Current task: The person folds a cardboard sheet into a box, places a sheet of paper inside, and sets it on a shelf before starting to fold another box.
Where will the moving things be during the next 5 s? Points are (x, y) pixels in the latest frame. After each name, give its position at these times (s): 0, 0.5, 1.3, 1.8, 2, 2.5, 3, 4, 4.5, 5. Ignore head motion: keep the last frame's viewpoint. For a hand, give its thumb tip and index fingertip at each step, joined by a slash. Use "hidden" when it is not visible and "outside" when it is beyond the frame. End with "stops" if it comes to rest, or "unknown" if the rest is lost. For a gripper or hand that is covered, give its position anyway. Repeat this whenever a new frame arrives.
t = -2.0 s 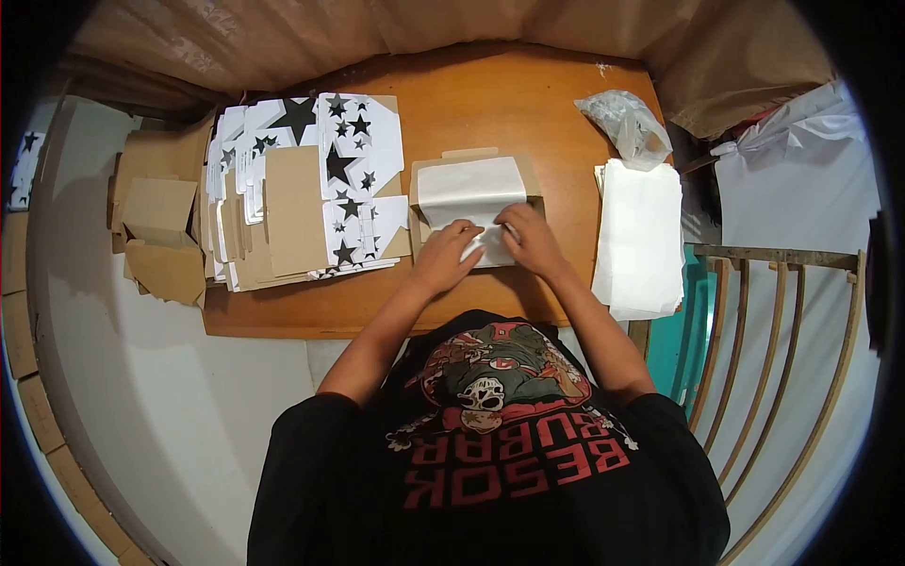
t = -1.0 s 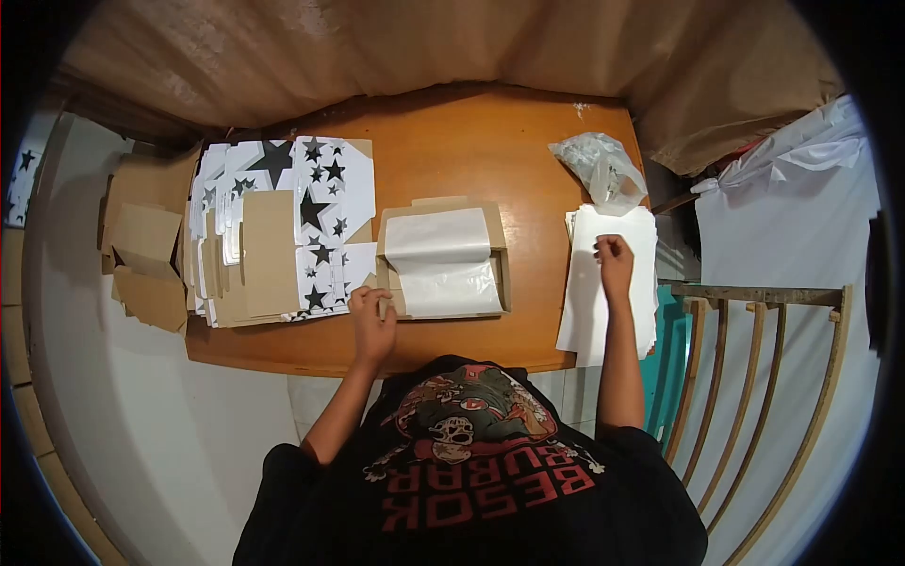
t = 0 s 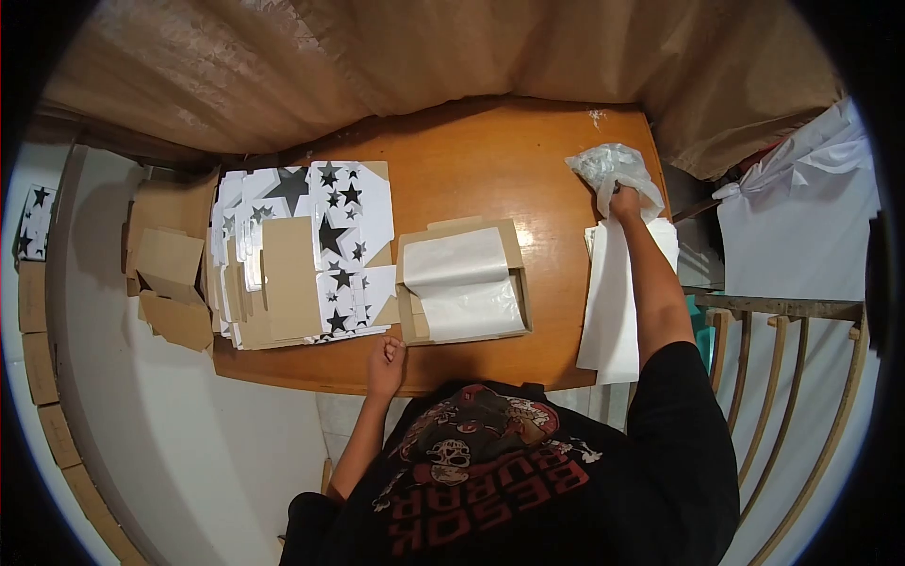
small white sachet: hidden hidden (621, 236) (485, 298) (476, 299) (451, 306) stops
left hand: (402, 343)/(400, 347) (403, 340)/(401, 344) (402, 346)/(404, 354) (406, 339)/(406, 353) (405, 341)/(403, 354) (398, 329)/(383, 323) (399, 325)/(389, 303) (397, 301)/(394, 293) (397, 287)/(393, 293) (398, 296)/(391, 308)
right hand: (610, 188)/(612, 178) (620, 184)/(621, 179) (622, 233)/(622, 236) (496, 297)/(498, 295) (492, 299)/(496, 295) (533, 279)/(543, 270) (520, 305)/(526, 300) (516, 295)/(527, 287) (514, 282)/(527, 292) (507, 287)/(528, 300)

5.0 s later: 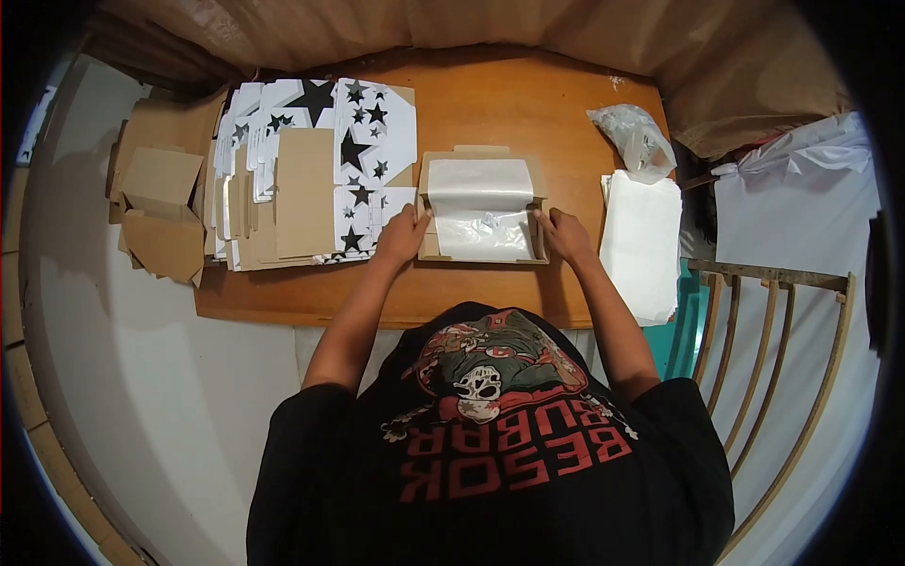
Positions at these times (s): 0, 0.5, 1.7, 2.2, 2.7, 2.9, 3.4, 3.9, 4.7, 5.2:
plain brown cardboard box: (482, 214) (481, 215) (477, 213) (482, 214) (481, 214) (481, 213) (483, 205) (480, 219) (479, 236) (480, 234)
left hand: (426, 212)/(414, 227) (423, 244)/(416, 256) (415, 238)/(409, 269) (419, 239)/(414, 252) (418, 206)/(406, 208) (414, 178)/(406, 170) (417, 186)/(411, 163) (404, 194)/(411, 188) (445, 273)/(425, 216) (449, 266)/(424, 216)
right hand: (537, 212)/(552, 230) (536, 243)/(552, 260) (538, 242)/(555, 268) (540, 242)/(546, 254) (555, 205)/(556, 220) (554, 185)/(554, 181) (550, 184)/(554, 169) (555, 197)/(550, 189) (513, 278)/(528, 230) (511, 271)/(533, 229)

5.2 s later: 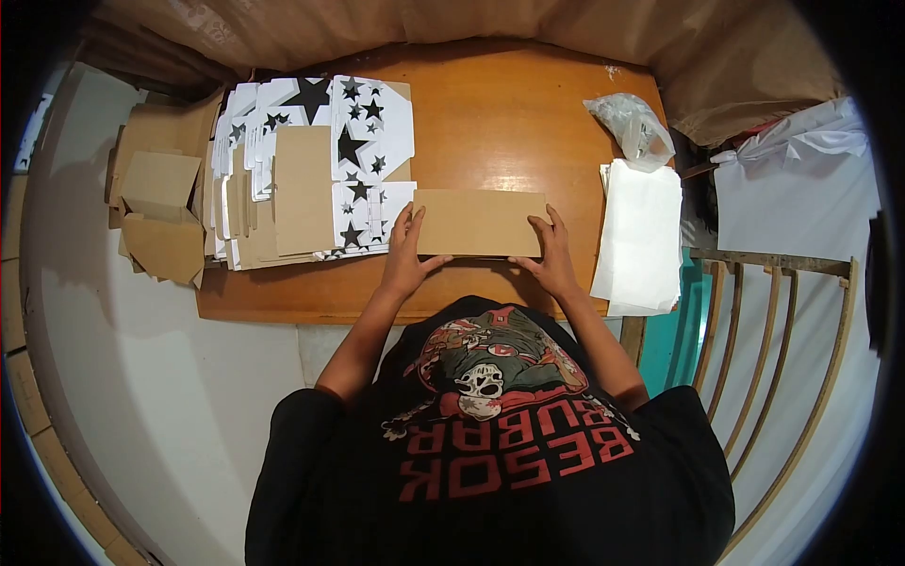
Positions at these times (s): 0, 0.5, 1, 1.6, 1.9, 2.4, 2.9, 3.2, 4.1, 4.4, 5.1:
plain brown cardboard box: (479, 225) (480, 222) (480, 222) (480, 222) (481, 222) (481, 222) (481, 221) (482, 224) (485, 220) (472, 214) (396, 274)
left hand: (449, 259)/(423, 209) (450, 257)/(427, 210) (445, 252)/(423, 210) (422, 233)/(412, 224) (413, 229)/(413, 221) (420, 225)/(406, 206) (437, 205)/(411, 176) (436, 224)/(420, 203) (416, 205)/(410, 186) (414, 207)/(380, 193) (398, 315)/(355, 293)
right hand: (512, 261)/(532, 219) (510, 260)/(532, 219) (509, 261)/(532, 220) (527, 241)/(548, 219) (541, 237)/(542, 223) (543, 226)/(545, 217) (522, 204)/(555, 176) (530, 215)/(538, 201) (551, 232)/(543, 207) (542, 230)/(524, 217) (473, 297)/(462, 266)

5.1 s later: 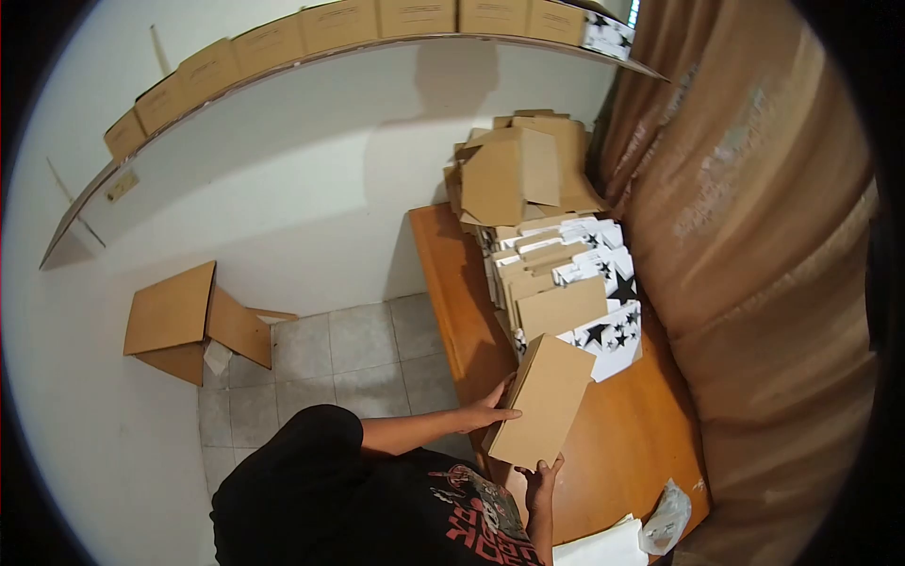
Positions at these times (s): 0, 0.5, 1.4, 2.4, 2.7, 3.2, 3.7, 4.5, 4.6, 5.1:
plain brown cardboard box: (540, 402) (444, 364) (246, 336) (85, 231) (89, 182) (109, 151) (117, 149) (128, 140) stops
left hand: (520, 413)/(513, 374) (403, 416)/(402, 372) (210, 371)/(227, 363) (42, 290)/(55, 271) (42, 230)/(59, 213) (55, 188)/(76, 172) (67, 174)/(84, 163) (79, 160)/(95, 151) (82, 158)/(98, 149) (86, 153)/(102, 146)
right hand: (544, 462)/(552, 447) (439, 420)/(461, 401) (258, 362)/(249, 336) (80, 287)/(61, 246) (73, 234)/(59, 189) (83, 195)/(81, 151) (84, 187)/(87, 143) (93, 187)/(98, 153) (94, 186)/(98, 155) (86, 193)/(95, 164)

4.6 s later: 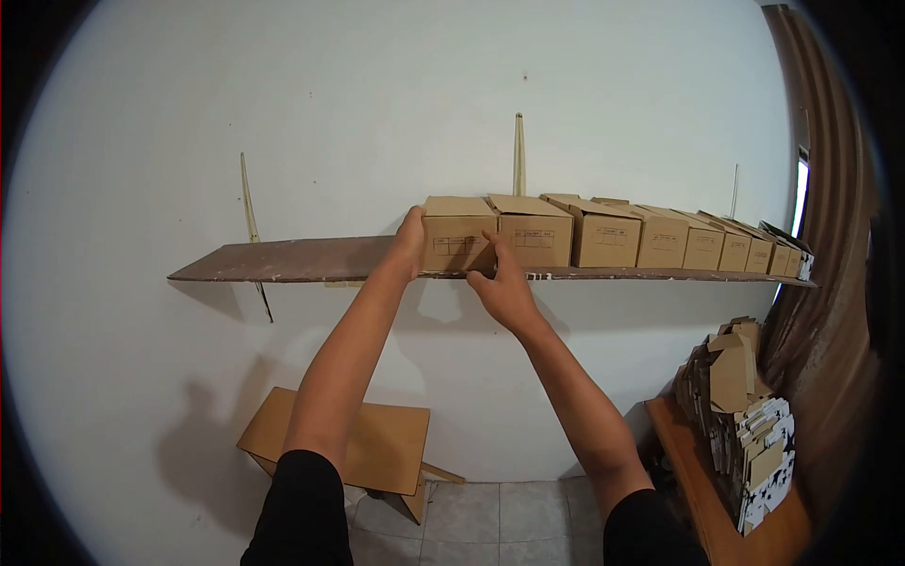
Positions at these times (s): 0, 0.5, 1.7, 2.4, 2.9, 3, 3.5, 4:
left hand: (425, 209)/(445, 217) (426, 206)/(442, 216) (414, 419)/(417, 406) (541, 534)/(549, 530) outside outside (699, 552)/(701, 553) (740, 513)/(739, 517)
right hand: (475, 274)/(490, 234) (463, 274)/(479, 240) (531, 435)/(528, 419) outside/(588, 564) outside outside outside (757, 532)/(755, 532)

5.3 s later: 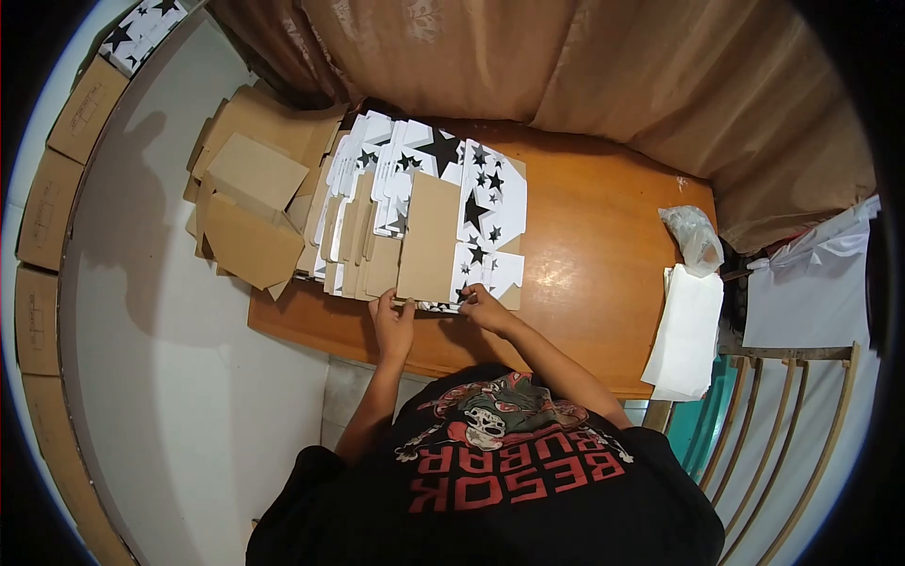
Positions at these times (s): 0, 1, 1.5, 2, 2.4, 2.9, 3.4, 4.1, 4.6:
star-patterned cardboard box: (462, 231) (503, 242) (505, 262) (501, 265) (513, 268) (516, 274) (517, 281) (534, 301) (553, 310)
left hand: (410, 302)/(393, 287) (480, 300)/(467, 312) (465, 320)/(456, 336) (447, 322)/(436, 339) (454, 317)/(442, 335) (452, 313)/(447, 314) (551, 317)/(550, 286) (553, 291)/(556, 290) (531, 283)/(547, 295)
right hand: (458, 310)/(462, 293) (503, 270)/(531, 256) (544, 284)/(550, 264) (554, 285)/(559, 269) (581, 284)/(594, 261) (569, 299)/(578, 283) (574, 300)/(583, 281) (587, 316)/(589, 307) (595, 326)/(601, 320)

